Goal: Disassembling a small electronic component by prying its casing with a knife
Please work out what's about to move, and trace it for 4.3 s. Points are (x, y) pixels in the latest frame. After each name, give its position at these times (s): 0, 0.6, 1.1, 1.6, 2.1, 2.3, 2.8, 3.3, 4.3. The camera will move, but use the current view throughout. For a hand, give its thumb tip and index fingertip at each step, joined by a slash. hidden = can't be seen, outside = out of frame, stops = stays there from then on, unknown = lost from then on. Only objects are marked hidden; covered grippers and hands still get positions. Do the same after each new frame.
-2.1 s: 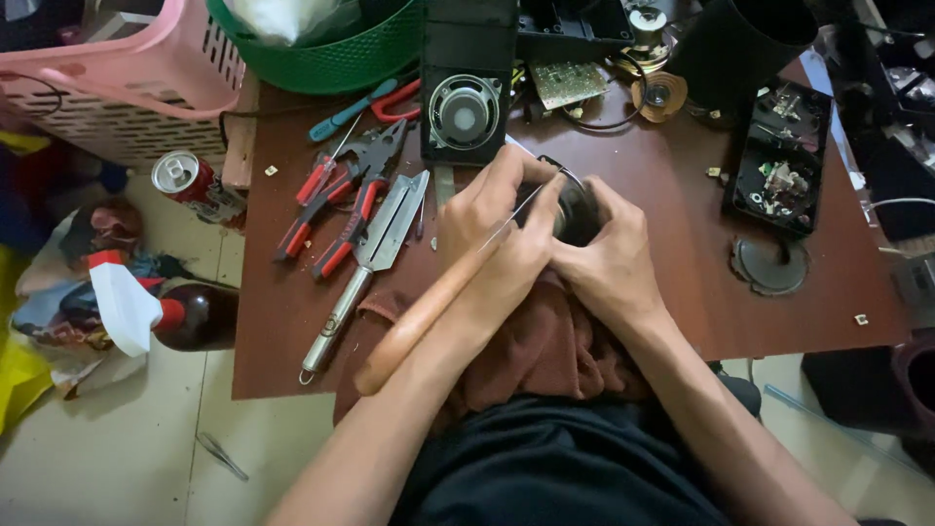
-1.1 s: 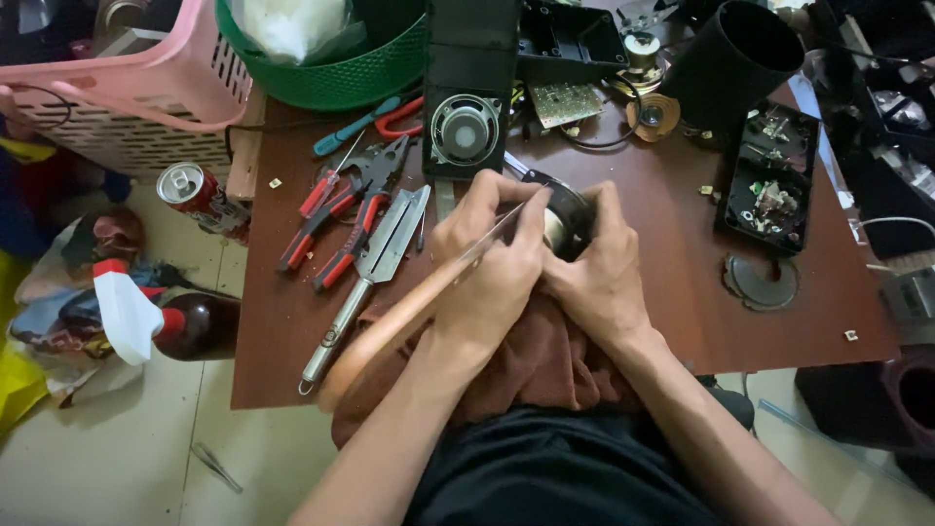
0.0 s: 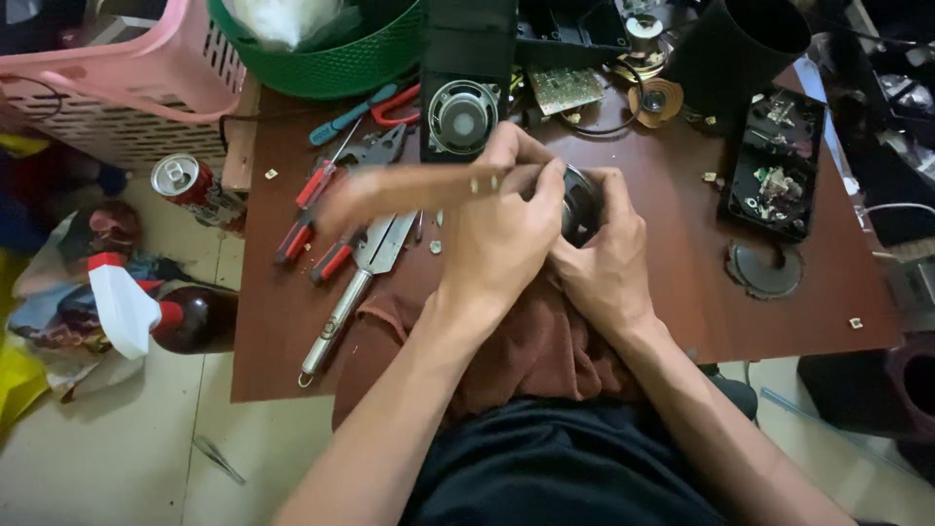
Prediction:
wooden-handled knife: (453, 186) (415, 161) (389, 172) (413, 197) (428, 229) (449, 254) (505, 315) (509, 323) (497, 327)
small round speaker driver with silver magnet: (576, 205) (568, 198) (560, 208) (548, 205) (542, 204) (542, 205) (542, 205) (559, 215) (563, 217)
left hand: (558, 165)/(547, 163) (542, 166)/(532, 161) (517, 176)/(507, 175) (510, 187)/(505, 186) (497, 181)/(495, 193) (501, 203)/(495, 203) (507, 250)/(510, 219) (482, 245)/(507, 227) (499, 186)/(501, 181)
right hand: (542, 221)/(574, 184) (545, 210)/(586, 164) (552, 202)/(565, 160) (558, 190)/(550, 175) (554, 184)/(547, 171) (555, 184)/(548, 171) (556, 186)/(550, 174) (549, 241)/(560, 178) (556, 245)/(562, 173)

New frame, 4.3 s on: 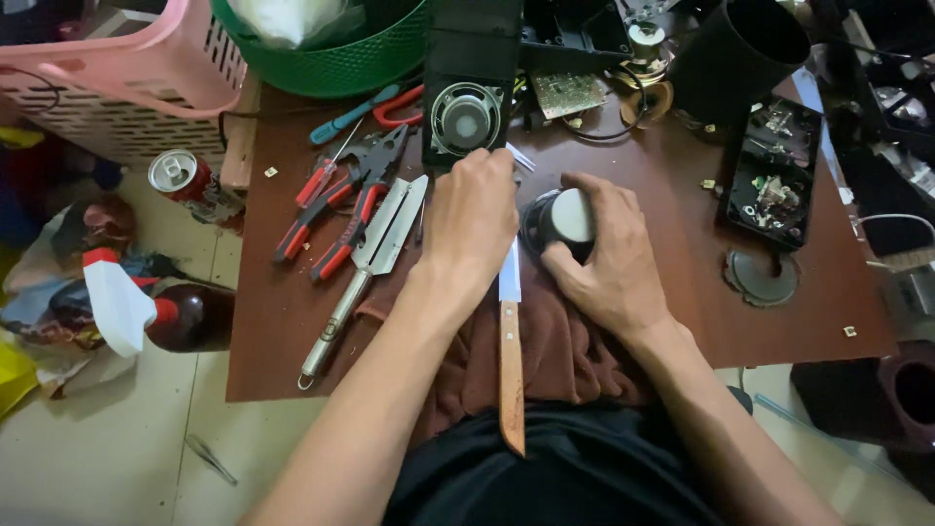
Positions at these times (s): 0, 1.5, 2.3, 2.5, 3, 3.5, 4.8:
left hand: (501, 189)/(502, 184) (523, 207)/(529, 208) (517, 233)/(516, 238) (523, 223)/(520, 222) (519, 213)/(517, 212) (512, 209)/(517, 203) (522, 208)/(532, 190)
right hand: (557, 249)/(564, 177) (561, 249)/(562, 184) (559, 245)/(565, 184) (560, 247)/(562, 186) (580, 247)/(565, 165) (575, 245)/(565, 169) (570, 248)/(567, 173)

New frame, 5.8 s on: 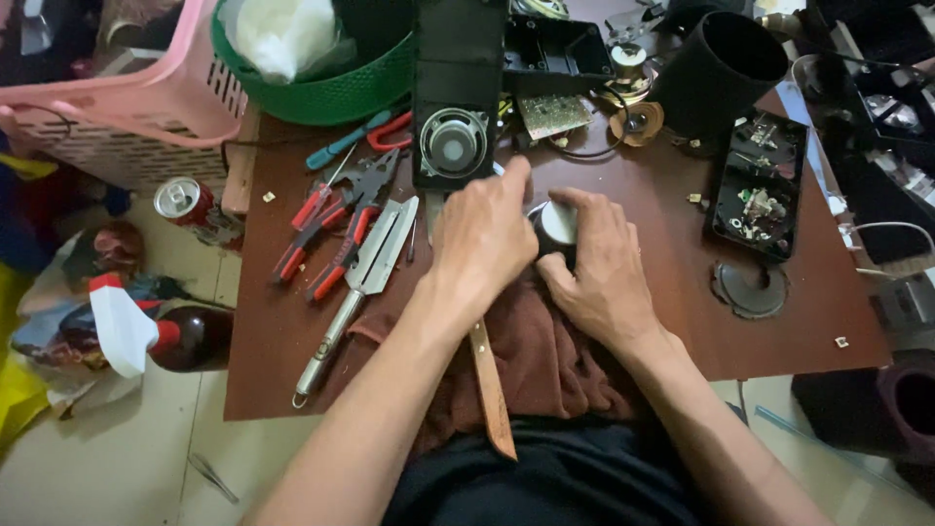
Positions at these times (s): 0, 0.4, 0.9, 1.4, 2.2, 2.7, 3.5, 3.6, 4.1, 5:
wooden-handled knife: (481, 342) (481, 342) (481, 342) (481, 342) (481, 342) (481, 342) (433, 289) (443, 293) (461, 310) (470, 324)
left hand: (510, 218)/(517, 200) (517, 232)/(527, 212) (518, 208)/(531, 192) (508, 215)/(530, 200) (478, 222)/(482, 213) (457, 263)/(468, 259) (482, 245)/(492, 223) (498, 245)/(504, 229) (512, 261)/(509, 249) (502, 252)/(513, 242)
right hand: (556, 265)/(554, 194) (560, 264)/(558, 192) (555, 263)/(555, 193) (556, 266)/(553, 199) (559, 267)/(549, 198) (547, 268)/(549, 200) (534, 256)/(556, 202) (537, 260)/(559, 205) (530, 264)/(555, 204) (529, 264)/(555, 214)

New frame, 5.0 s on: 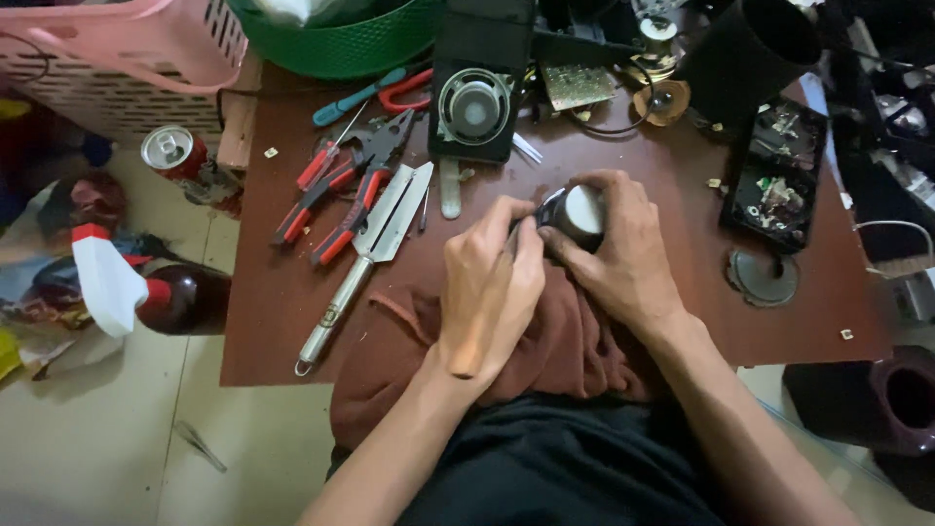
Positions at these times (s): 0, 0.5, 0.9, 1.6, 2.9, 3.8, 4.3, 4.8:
wooden-handled knife: (488, 297) (502, 304) (516, 308) (517, 281) (505, 256) (476, 249) (469, 239) (477, 240)

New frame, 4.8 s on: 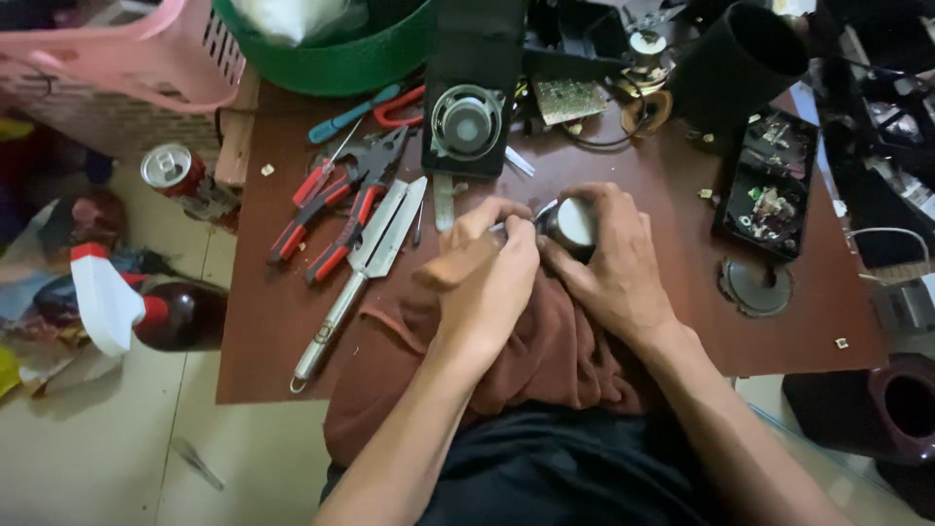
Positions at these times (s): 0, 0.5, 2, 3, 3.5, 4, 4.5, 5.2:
wooden-handled knife: (472, 253) (474, 249) (469, 253) (425, 234) (423, 224) (421, 210) (423, 218) (425, 207)
left hand: (519, 221)/(530, 215) (520, 222)/(530, 220) (518, 222)/(531, 218) (506, 227)/(524, 220) (506, 218)/(525, 219) (504, 214)/(519, 215) (511, 209)/(521, 217) (501, 194)/(529, 225)

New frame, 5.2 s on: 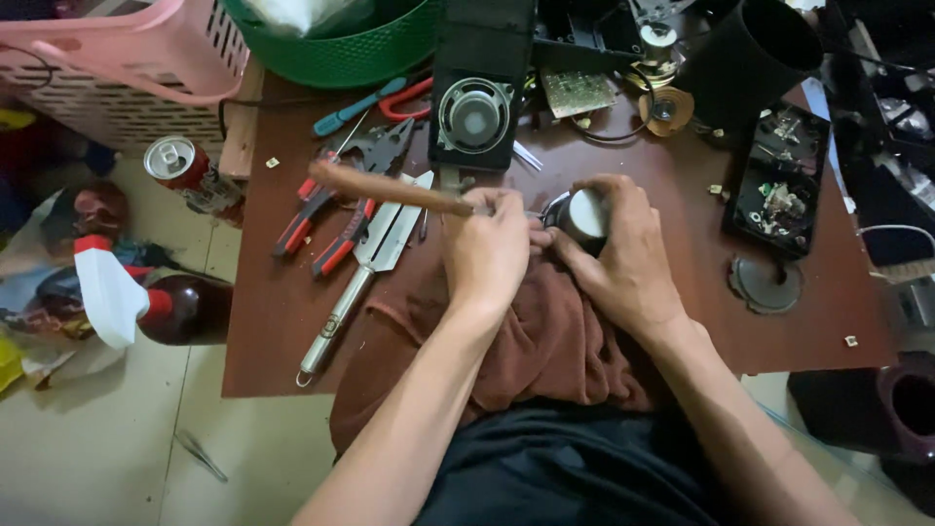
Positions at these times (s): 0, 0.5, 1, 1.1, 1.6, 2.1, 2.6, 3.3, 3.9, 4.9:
wooden-handled knife: (434, 200) (430, 212) (441, 191) (443, 207) (441, 197) (433, 209) (444, 205) (435, 226) (436, 214) (445, 199)
left hand: (512, 188)/(539, 220) (512, 209)/(517, 221) (515, 194)/(531, 205) (518, 201)/(531, 203) (510, 197)/(524, 202) (513, 212)/(525, 214) (511, 207)/(526, 205) (508, 212)/(521, 211) (508, 202)/(521, 204) (526, 190)/(540, 187)

